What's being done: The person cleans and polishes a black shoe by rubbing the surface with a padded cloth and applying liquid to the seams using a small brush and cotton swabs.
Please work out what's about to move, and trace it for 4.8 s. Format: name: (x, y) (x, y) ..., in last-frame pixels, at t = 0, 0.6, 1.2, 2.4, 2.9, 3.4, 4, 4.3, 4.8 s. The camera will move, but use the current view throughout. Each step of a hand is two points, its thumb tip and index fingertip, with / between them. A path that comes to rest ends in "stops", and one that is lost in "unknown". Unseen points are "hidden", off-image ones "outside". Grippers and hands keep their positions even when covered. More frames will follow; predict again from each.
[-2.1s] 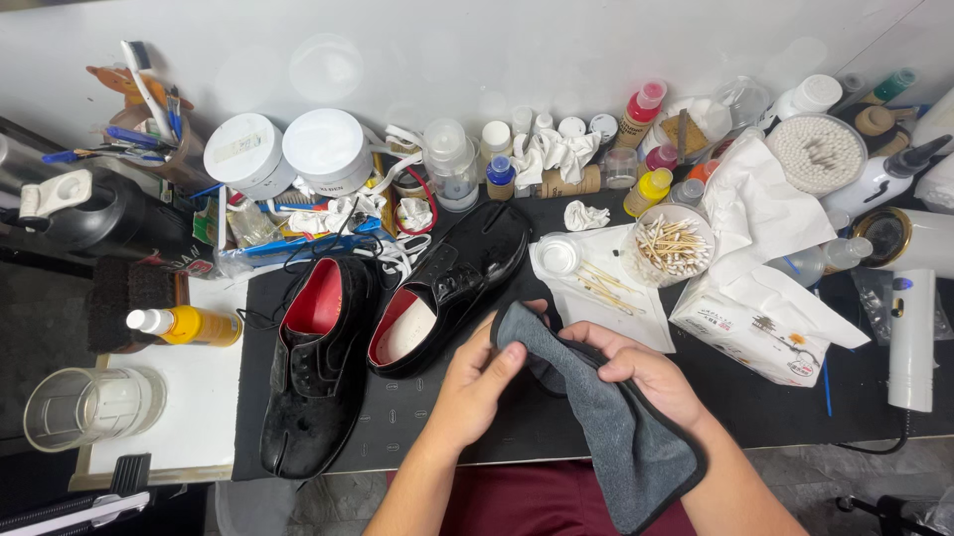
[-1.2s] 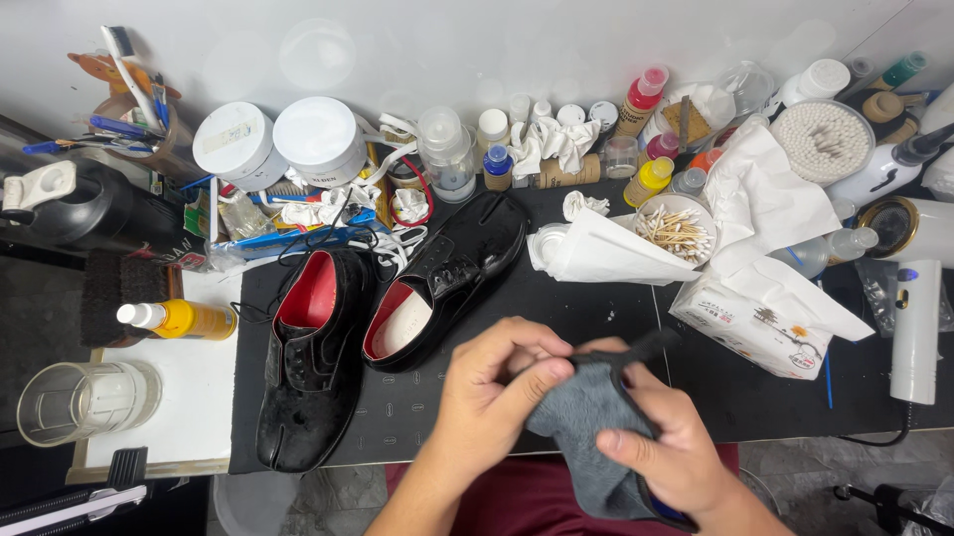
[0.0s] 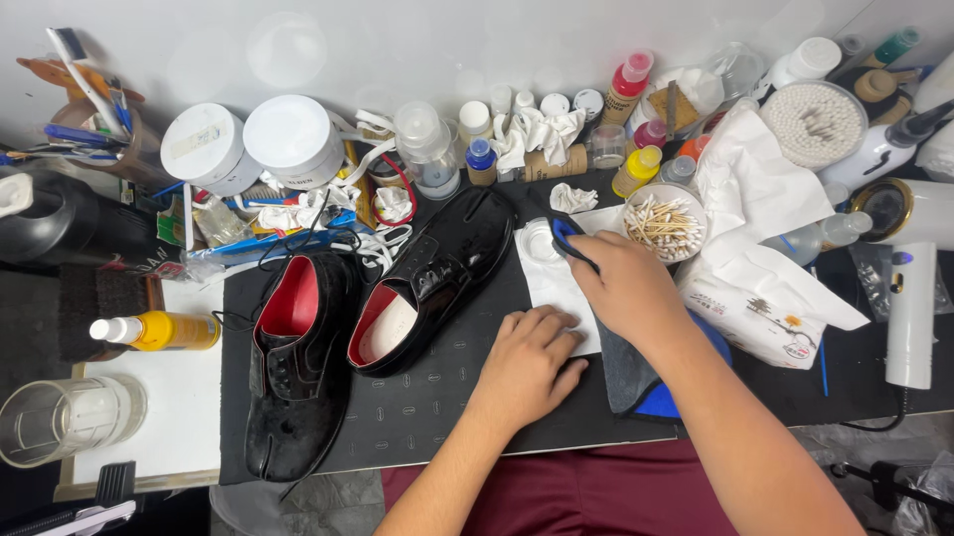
grey and blue polishing cloth: (638, 357) (624, 348) (615, 339) (604, 332) (605, 348) (599, 347) (565, 400) (564, 405) (549, 397)
black split-toe shoe without laces: (434, 277) (434, 277) (434, 277) (430, 338) (433, 340) (434, 335) stops
flat white tissue sheet: (563, 290) (541, 281) stops
left hand: (581, 367)/(580, 336) (559, 351)/(569, 329) (565, 342)/(559, 328) (429, 405)/(403, 401) (427, 397)/(425, 378) (431, 380)/(431, 372) (437, 371)/(452, 365) (446, 383)/(454, 356) (445, 378)/(458, 370)
right hand: (576, 263)/(567, 242) (561, 254)/(557, 242) (577, 258)/(571, 249) (570, 259)/(561, 246) (553, 248)/(563, 235) (548, 257)/(555, 245) (498, 329)/(492, 291) (507, 350)/(492, 292) (503, 333)/(517, 267)

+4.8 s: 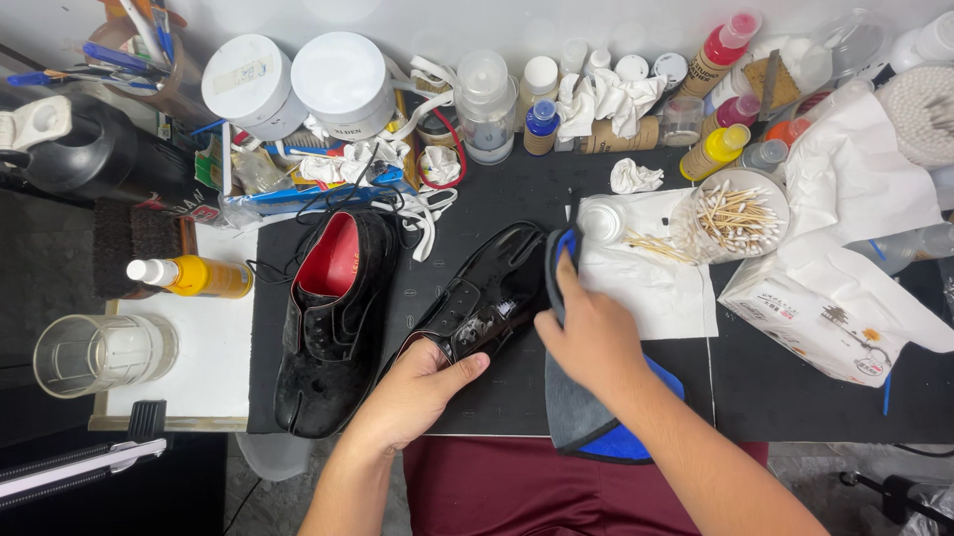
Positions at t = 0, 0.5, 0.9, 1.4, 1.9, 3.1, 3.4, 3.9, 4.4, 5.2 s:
grey and blue polishing cloth: (589, 387) (579, 384) (588, 382) (579, 407) (592, 399) (565, 390) (563, 396) (565, 391) (547, 384) (559, 379)
black split-toe shoe without laces: (475, 305) (478, 307) (479, 307) (474, 327) (478, 329) (460, 329) (461, 331) (471, 329) (476, 332) (480, 326)
left hand: (486, 358)/(497, 350) (441, 306)/(466, 296) (461, 331)/(472, 308) (422, 289)/(470, 306) (436, 296)/(472, 303) (487, 386)/(418, 369) (483, 372)/(424, 334) (463, 384)/(419, 354) (411, 365)/(453, 339) (386, 336)/(461, 316)
right hand: (546, 316)/(568, 248) (532, 335)/(513, 266) (547, 333)/(521, 266) (534, 378)/(482, 317) (546, 354)/(498, 299) (496, 357)/(472, 310) (499, 358)/(464, 308) (496, 357)/(475, 326) (491, 376)/(436, 344) (547, 361)/(467, 368)

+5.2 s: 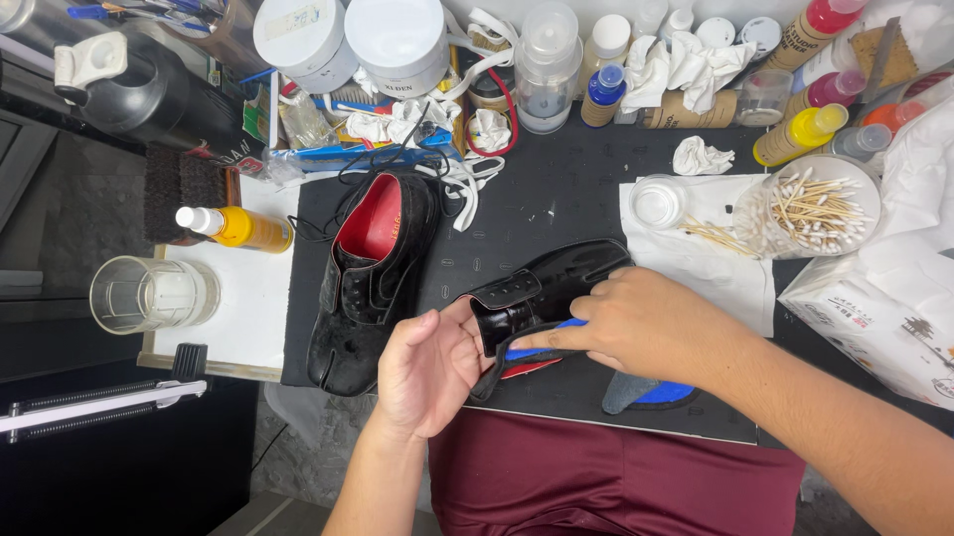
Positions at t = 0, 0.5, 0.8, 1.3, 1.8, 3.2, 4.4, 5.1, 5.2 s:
grey and blue polishing cloth: (604, 369) (639, 358) (620, 356) (617, 363) (624, 326) (625, 297) (646, 350) (639, 381) (641, 381)
left hand: (427, 307)/(505, 292) (433, 309)/(485, 320) (442, 309)/(506, 299) (454, 314)/(505, 304) (470, 397)/(501, 320) (507, 358)/(526, 343) (541, 442)/(555, 351) (438, 383)/(523, 362) (439, 381)/(525, 369)
right hand: (591, 349)/(506, 347) (605, 317)/(520, 303) (616, 343)/(534, 339) (621, 367)/(539, 348) (628, 330)/(601, 251) (623, 294)/(626, 223) (571, 362)/(570, 307) (538, 413)/(544, 358) (540, 405)/(548, 351)

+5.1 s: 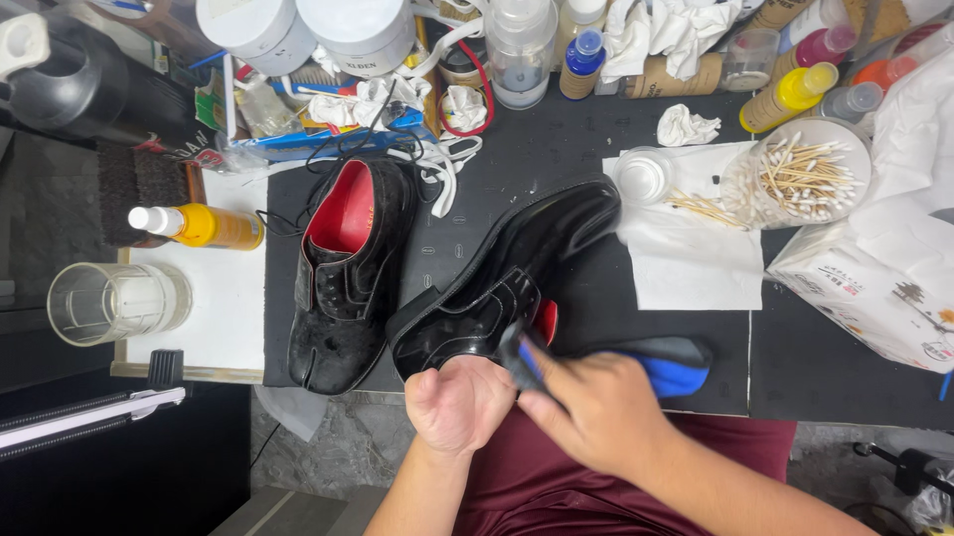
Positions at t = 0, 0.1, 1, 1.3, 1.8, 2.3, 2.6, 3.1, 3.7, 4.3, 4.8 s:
grey and blue polishing cloth: (626, 362) (628, 362) (600, 376) (603, 381) (596, 395) (598, 402) (576, 389) (614, 379) (616, 387) stops
left hand: (423, 376)/(509, 350) (423, 375)/(510, 356) (395, 377)/(525, 316) (398, 379)/(522, 315) (497, 380)/(523, 332) (504, 326)/(512, 324) (507, 338)/(513, 325) (495, 270)/(480, 271) (538, 367)/(513, 235) stops
right hand: (526, 401)/(530, 344) (527, 392)/(533, 337) (501, 415)/(531, 319) (499, 417)/(546, 309) (496, 443)/(531, 341) (508, 421)/(522, 348) (568, 385)/(555, 369) (600, 338)/(577, 263) (586, 330)/(560, 276) (564, 300)/(544, 256) (576, 289)/(563, 250)

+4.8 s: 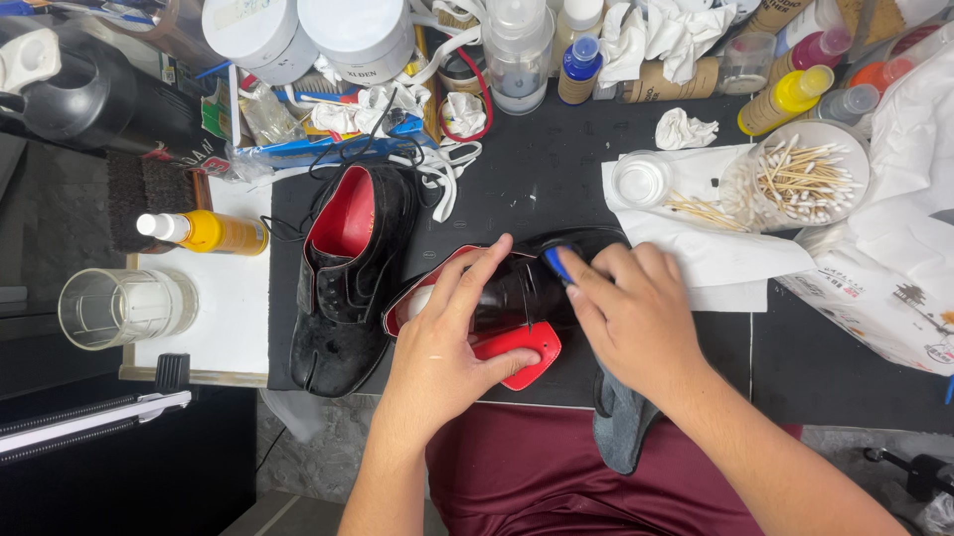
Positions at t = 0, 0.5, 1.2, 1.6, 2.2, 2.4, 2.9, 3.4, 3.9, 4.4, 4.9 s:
grey and blue polishing cloth: (616, 395) (617, 401) (618, 396) (617, 404) (608, 396) (614, 393) (617, 389) (639, 404) (630, 406) (711, 419) (731, 400)
black split-toe shoe without laces: (510, 295) (509, 296) (507, 295) (509, 293) (514, 292) (508, 292) (511, 289) (513, 289) (516, 287) (507, 289) (462, 299)
left hand: (537, 370)/(506, 238) (537, 367)/(486, 229) (532, 369)/(480, 229) (534, 369)/(491, 235) (534, 365)/(471, 224) (525, 367)/(470, 224) (525, 373)/(471, 227) (522, 365)/(472, 228) (519, 361)/(476, 227) (498, 347)/(499, 288) (419, 315)/(405, 286)
right hand: (572, 292)/(559, 253) (549, 342)/(521, 305) (574, 322)/(529, 287) (562, 344)/(526, 328) (519, 349)/(480, 320) (547, 328)/(503, 307) (568, 344)/(527, 310) (635, 317)/(625, 241) (585, 313)/(565, 231) (673, 355)/(636, 279) (713, 366)/(725, 302)

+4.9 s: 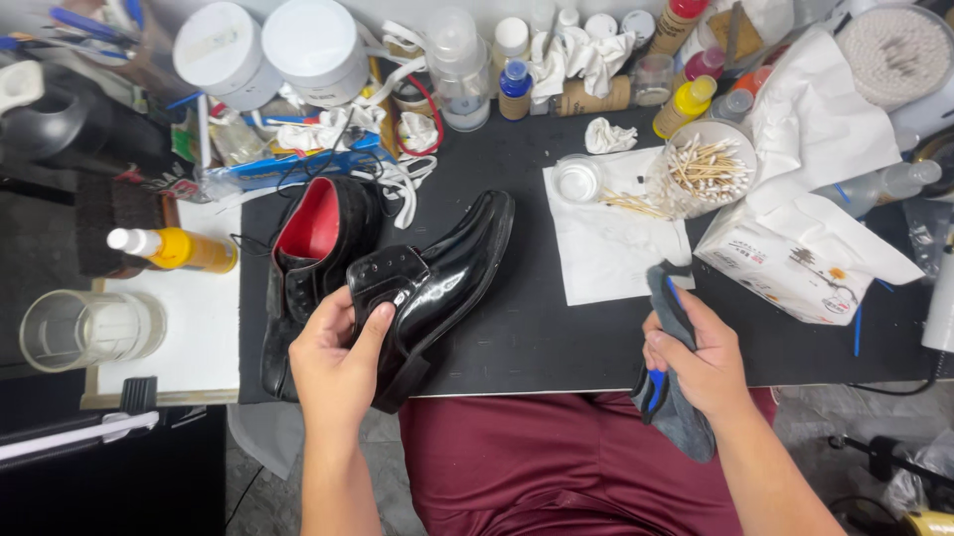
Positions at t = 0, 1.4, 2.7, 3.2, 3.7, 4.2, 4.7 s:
grey and blue polishing cloth: (671, 365) (614, 377) (783, 319) (721, 292) (644, 262) (629, 249) (637, 242)
black split-toe shoe without laces: (428, 295) (468, 286) stops
flat white tissue sheet: (619, 235) (619, 235) (662, 216) (623, 225) (585, 228) (583, 264) (589, 292)
small clear plastic cup: (577, 180) (577, 180) (577, 180) (577, 180) (575, 178) (567, 161) (568, 152)
left hand: (387, 303)/(373, 279) (585, 346)/(558, 342) (642, 182)/(611, 114) (614, 298)/(630, 244) (599, 278)/(613, 259) (598, 319)/(610, 281) (573, 341)/(575, 309)
right hand: (653, 337)/(657, 280) (642, 385)/(631, 378) (763, 295)/(786, 285) (663, 242)/(707, 187) (583, 207)/(595, 149) (571, 191)/(586, 137) (576, 187)/(588, 134)

